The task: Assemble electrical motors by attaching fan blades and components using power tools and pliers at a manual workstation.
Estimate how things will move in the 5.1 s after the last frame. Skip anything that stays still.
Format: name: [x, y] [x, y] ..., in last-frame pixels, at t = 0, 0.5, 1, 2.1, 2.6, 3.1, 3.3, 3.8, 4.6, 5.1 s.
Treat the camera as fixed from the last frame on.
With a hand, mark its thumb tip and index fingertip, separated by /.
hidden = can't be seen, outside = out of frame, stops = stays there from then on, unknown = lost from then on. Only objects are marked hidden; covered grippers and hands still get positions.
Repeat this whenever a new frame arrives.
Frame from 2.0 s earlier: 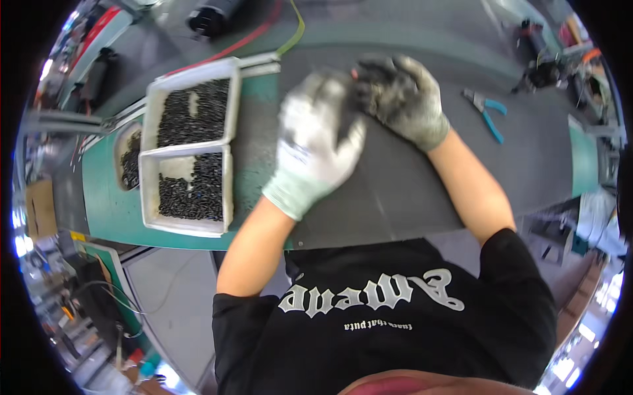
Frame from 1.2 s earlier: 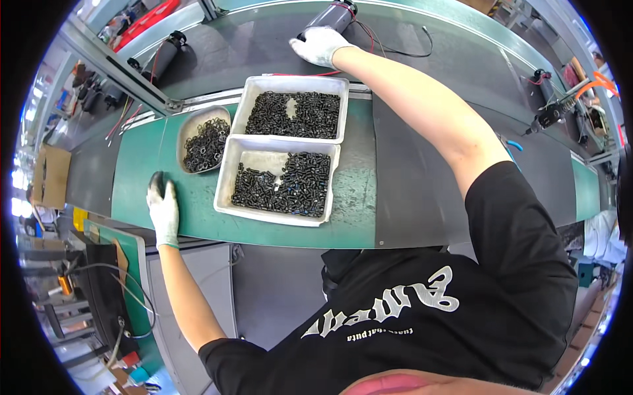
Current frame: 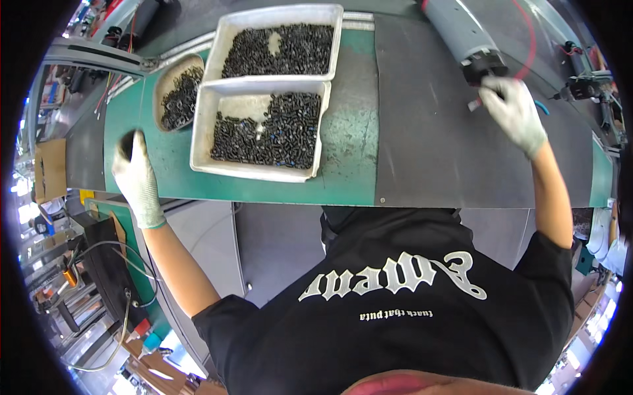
gray cylindrical motor with wires: [463, 35] [465, 74] [455, 74] [455, 74] [455, 74] [455, 74] [463, 96] [458, 93] [469, 95] [476, 100]
pneumatic screwdriver: [581, 89] [581, 89] [587, 88] [586, 166] [571, 160] [557, 154] [560, 148] [557, 130] [552, 126] [549, 126]
small black set screw: hidden hidden hidden [504, 148] [499, 154] [495, 167] [505, 150] [499, 124] hidden hidden
left hand: [141, 130]/[137, 127] [274, 35]/[266, 23] [289, 46]/[279, 26] [499, 146]/[503, 143] [492, 149]/[495, 152] [487, 155]/[488, 184] [473, 127]/[480, 135] [460, 127]/[477, 130] [464, 128]/[485, 133] [468, 124]/[487, 131]
right hand: [484, 92]/[492, 98] [475, 154]/[470, 142] [576, 90]/[573, 75] unknown

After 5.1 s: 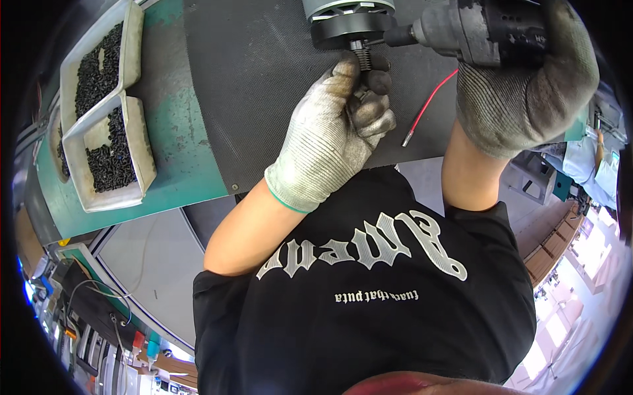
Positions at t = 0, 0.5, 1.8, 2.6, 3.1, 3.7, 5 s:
gray cylindrical motor with wires: [350, 17] outside outside outside outside outside [348, 12]
pneumatic screwdriver: [480, 30] [517, 47] [523, 70] [501, 89] [557, 124] [541, 95] [507, 33]
small black set screw: hidden hidden hidden [133, 137] [334, 97] [361, 85] [369, 50]
left hand: [341, 57]/[380, 59] [370, 94]/[340, 66] [108, 148]/[101, 140] [104, 163]/[125, 101] [287, 93]/[344, 72] [334, 83]/[369, 83] [349, 48]/[374, 52]

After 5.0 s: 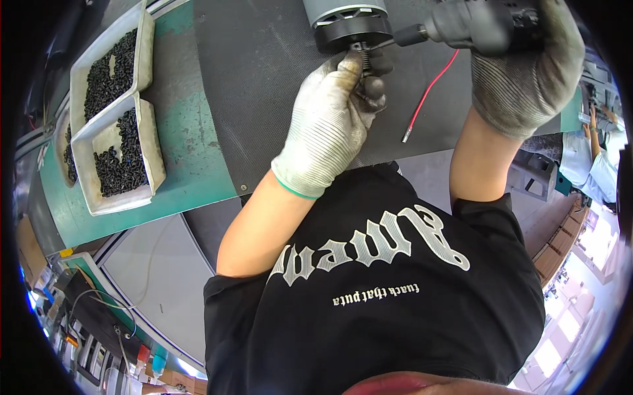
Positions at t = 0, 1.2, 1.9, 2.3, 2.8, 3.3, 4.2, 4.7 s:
gray cylindrical motor with wires: [348, 19] [342, 15] [350, 28] [350, 28] [350, 28] [350, 28] [348, 17] outside
pneumatic screwdriver: [487, 25] [545, 75] [535, 79] [526, 82] [501, 74] [483, 31] [455, 17] [499, 8]
small black set screw: [369, 49] hidden [370, 98] [371, 98] [389, 103] [369, 45] hidden hidden
left hand: [351, 51]/[373, 54] [398, 81]/[399, 56] [353, 103]/[372, 89] [348, 100]/[370, 99] [371, 79]/[386, 128] [339, 63]/[385, 79] [348, 53]/[378, 66] [353, 50]/[366, 68]

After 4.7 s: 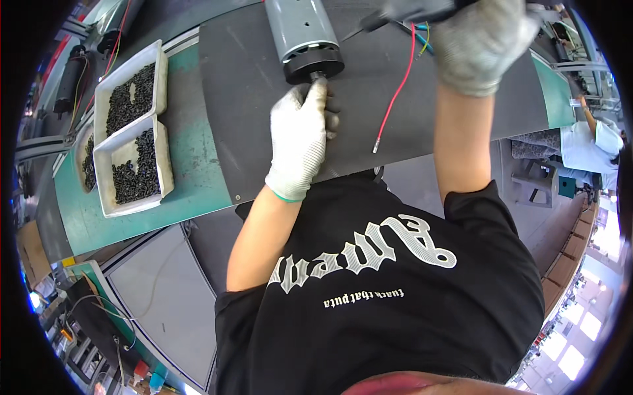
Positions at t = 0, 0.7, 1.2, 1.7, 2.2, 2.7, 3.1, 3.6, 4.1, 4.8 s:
gray cylindrical motor with wires: [302, 32] [298, 14] stops
pneumatic screwdriver: [420, 8] outside outside stops
blue-handled pliers: [417, 34] [432, 39] [461, 30] [459, 32] [459, 34] [483, 35] [376, 11] [371, 15] [362, 10] [359, 14]
small black retaining ring: hidden hidden hidden hidden hidden hidden [295, 10] [281, 8] [275, 10] [270, 14]
left hand: [321, 75]/[336, 90] [164, 134]/[160, 137] [87, 144]/[83, 146] [81, 143]/[80, 143] [80, 151]/[79, 149] [71, 125]/[73, 117] [290, 3]/outside [266, 3]/outside [265, 6]/outside [260, 13]/outside

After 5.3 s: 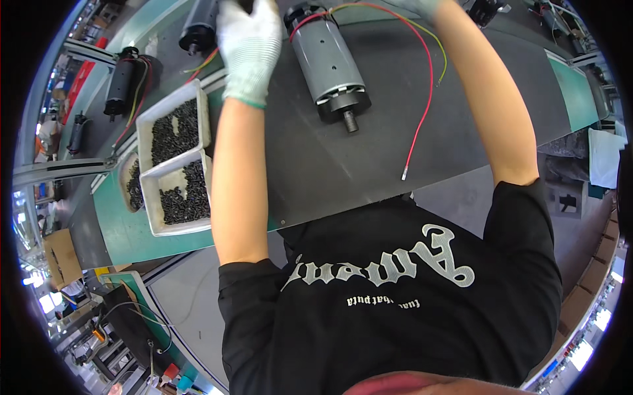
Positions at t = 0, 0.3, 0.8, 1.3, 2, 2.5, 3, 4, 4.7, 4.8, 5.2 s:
gray cylindrical motor with wires: [326, 62] [332, 67] [376, 82] [382, 108] [384, 44] outside outside stops
gray cylindrical motor with wires: [202, 24] [202, 24] [202, 24] [202, 24] [202, 24] [202, 24] [199, 21] [298, 62] [303, 67] stops
pneumatic screwdriver: [485, 11] [485, 11] [485, 11] [485, 11] [485, 11] [485, 11] [485, 11] [485, 11] [471, 5] [463, 16] [384, 55]
blue-handled pliers: [360, 29] [353, 17] [448, 57] [452, 67] [427, 67] stops
small black retaining ring: [340, 66] [353, 60] [373, 51] [389, 93] hidden hidden hidden hidden hidden hidden hidden
left hand: outside [302, 14]/[287, 33] [409, 139]/[361, 14] [425, 175]/[392, 79] [408, 141]/[388, 46] [230, 263]/[253, 256] [230, 254]/[253, 250] [181, 113]/[173, 110] [217, 136]/[215, 121] [246, 139]/[252, 125] [279, 110]/[302, 98]
right hand: outside [361, 20]/[356, 31] [468, 83]/[439, 26] [498, 89]/[456, 28] [363, 107]/[362, 84] outside [209, 38]/[219, 30] [326, 133]/[339, 136] [469, 3]/outside outside [459, 11]/outside

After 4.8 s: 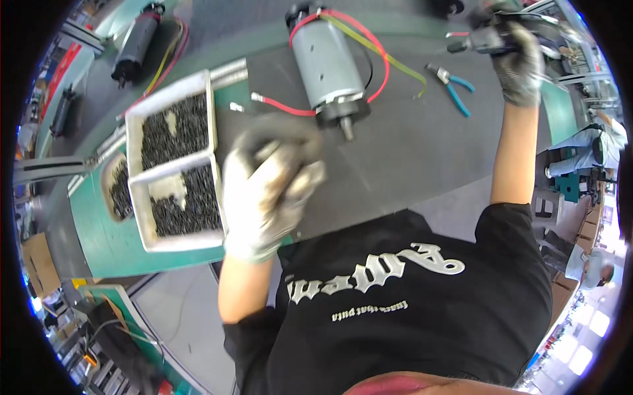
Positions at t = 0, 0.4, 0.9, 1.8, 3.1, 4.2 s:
gray cylindrical motor with wires: [326, 65] [326, 65] [326, 65] [334, 97] [341, 74] [341, 74]
pneumatic screwdriver: [492, 39] [479, 86] [432, 113] [418, 101] [469, 91] [457, 113]
small black set screw: hidden [347, 122] [356, 151] hidden hidden hidden
left hand: [286, 158]/[289, 138] [328, 124]/[352, 111] [334, 143]/[355, 149] [337, 132]/[354, 133] [169, 200]/[162, 202] [372, 151]/[372, 161]
right hand: [521, 26]/[508, 10] [562, 86]/[545, 24] [463, 81]/[457, 35] [464, 57]/[422, 35] [487, 71]/[481, 52] [498, 108]/[491, 88]

